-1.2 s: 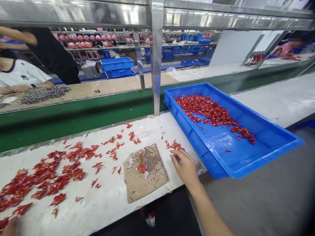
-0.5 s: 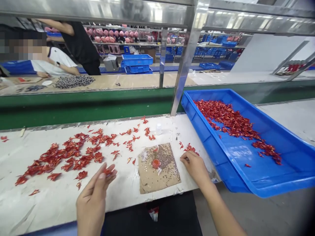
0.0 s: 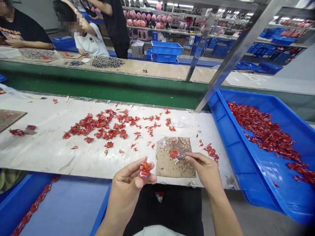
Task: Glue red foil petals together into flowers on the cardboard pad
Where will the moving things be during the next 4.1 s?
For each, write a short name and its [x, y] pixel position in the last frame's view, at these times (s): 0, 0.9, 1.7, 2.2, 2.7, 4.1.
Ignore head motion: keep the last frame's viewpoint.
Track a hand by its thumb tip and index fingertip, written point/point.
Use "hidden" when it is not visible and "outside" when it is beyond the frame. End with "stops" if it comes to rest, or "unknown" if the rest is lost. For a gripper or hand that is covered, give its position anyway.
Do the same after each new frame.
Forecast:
red foil flower: [145, 169] [144, 169] [152, 170] [156, 171] [164, 179] [165, 182]
left hand: [141, 180]/[142, 161] [139, 175]/[144, 162] [150, 170]/[152, 165] [154, 172]/[154, 167] [167, 179]/[170, 173] [166, 182]/[171, 177]
right hand: [186, 157]/[186, 154] [179, 151]/[177, 152] [180, 158]/[177, 158] [180, 164]/[178, 164] [170, 179]/[167, 180] [170, 183]/[168, 186]

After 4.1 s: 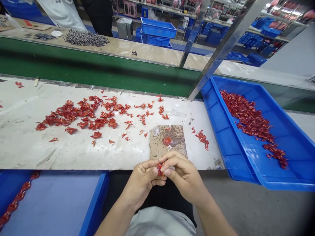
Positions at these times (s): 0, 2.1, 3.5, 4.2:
left hand: [160, 169]/[165, 163] [82, 169]/[81, 171] [56, 172]/[52, 173] [67, 174]/[65, 175]
right hand: [165, 169]/[162, 172] [136, 185]/[139, 188] [137, 181]/[141, 183] [138, 182]/[142, 183]

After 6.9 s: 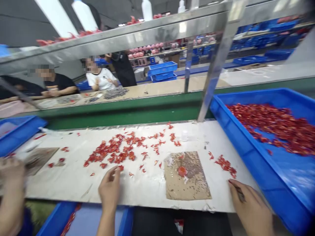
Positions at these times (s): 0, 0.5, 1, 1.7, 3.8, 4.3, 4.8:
red foil flower: [121, 168] [127, 164] [134, 161] [136, 163] hidden hidden [170, 183]
small red foil petal: hidden hidden hidden [214, 156] [188, 147] [180, 153] [182, 160]
left hand: [117, 170]/[116, 168] [136, 158]/[137, 157] [138, 162]/[132, 158] [139, 165]/[137, 161] unknown
right hand: [231, 188]/[231, 182] [228, 180]/[228, 181] [231, 182]/[226, 177] [210, 152]/[209, 152] [185, 142]/[184, 141] [178, 149]/[177, 149] [180, 158]/[180, 159]

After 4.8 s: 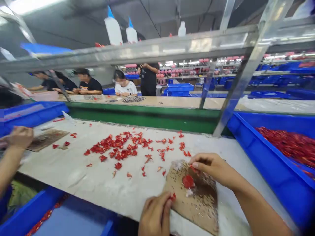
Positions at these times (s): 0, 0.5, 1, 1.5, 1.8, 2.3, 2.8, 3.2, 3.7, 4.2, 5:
red foil flower: [173, 197] [146, 177] [141, 178] [151, 180] [160, 181] [159, 180] [159, 180] [159, 181] [162, 183] [172, 192] [168, 185]
small red foil petal: [193, 168] [190, 180] [188, 180] [187, 176] [187, 176] [190, 175] [190, 175] [190, 175] [189, 173] [174, 193] [198, 162]
left hand: [166, 204]/[169, 194] [144, 178]/[142, 172] [137, 180]/[136, 175] [151, 182]/[147, 173] [158, 182]/[157, 176] [156, 180]/[156, 175] [156, 181]/[156, 176] [156, 181]/[156, 176] [160, 184]/[160, 179] [172, 190]/[173, 185] [167, 187]/[167, 179]
right hand: [191, 165]/[190, 168] [190, 178]/[189, 182] [191, 177]/[189, 182] [186, 171]/[187, 173] [186, 171]/[186, 173] [188, 169]/[190, 173] [188, 170]/[191, 174] [188, 170]/[190, 174] [187, 168]/[189, 170] [176, 188]/[175, 188] [197, 158]/[197, 157]

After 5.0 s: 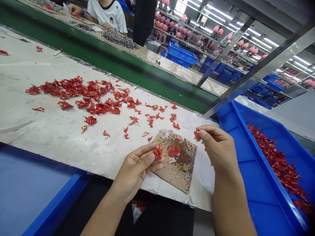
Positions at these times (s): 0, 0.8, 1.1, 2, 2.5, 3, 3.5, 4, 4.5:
red foil flower: [158, 151] [156, 151] [156, 151] [162, 155] [159, 152] [165, 156] [166, 159] stops
small red foil petal: [197, 136] [188, 146] [193, 144] [172, 153] [163, 150] hidden hidden hidden hidden
left hand: [157, 154]/[157, 146] [155, 152]/[154, 145] [155, 152]/[154, 145] [162, 158]/[159, 150] [163, 157]/[160, 147] [166, 164]/[165, 154] [166, 165]/[167, 153] [169, 166]/[169, 156] [167, 166]/[168, 155]
right hand: [198, 131]/[197, 130] [189, 143]/[187, 145] [194, 142]/[192, 144] [173, 154]/[169, 145] [167, 157]/[163, 154] [170, 161]/[168, 160] [173, 160]/[172, 164] stops

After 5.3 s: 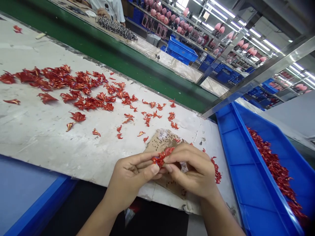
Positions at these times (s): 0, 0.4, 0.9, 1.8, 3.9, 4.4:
left hand: [160, 163]/[161, 154] [154, 160]/[158, 153] [159, 165]/[163, 154] [158, 161]/[160, 149] unknown
right hand: [169, 164]/[167, 162] [166, 162]/[165, 150] [161, 162]/[159, 158] [163, 158]/[161, 152] [220, 132]/[213, 143] [205, 141]/[205, 144]

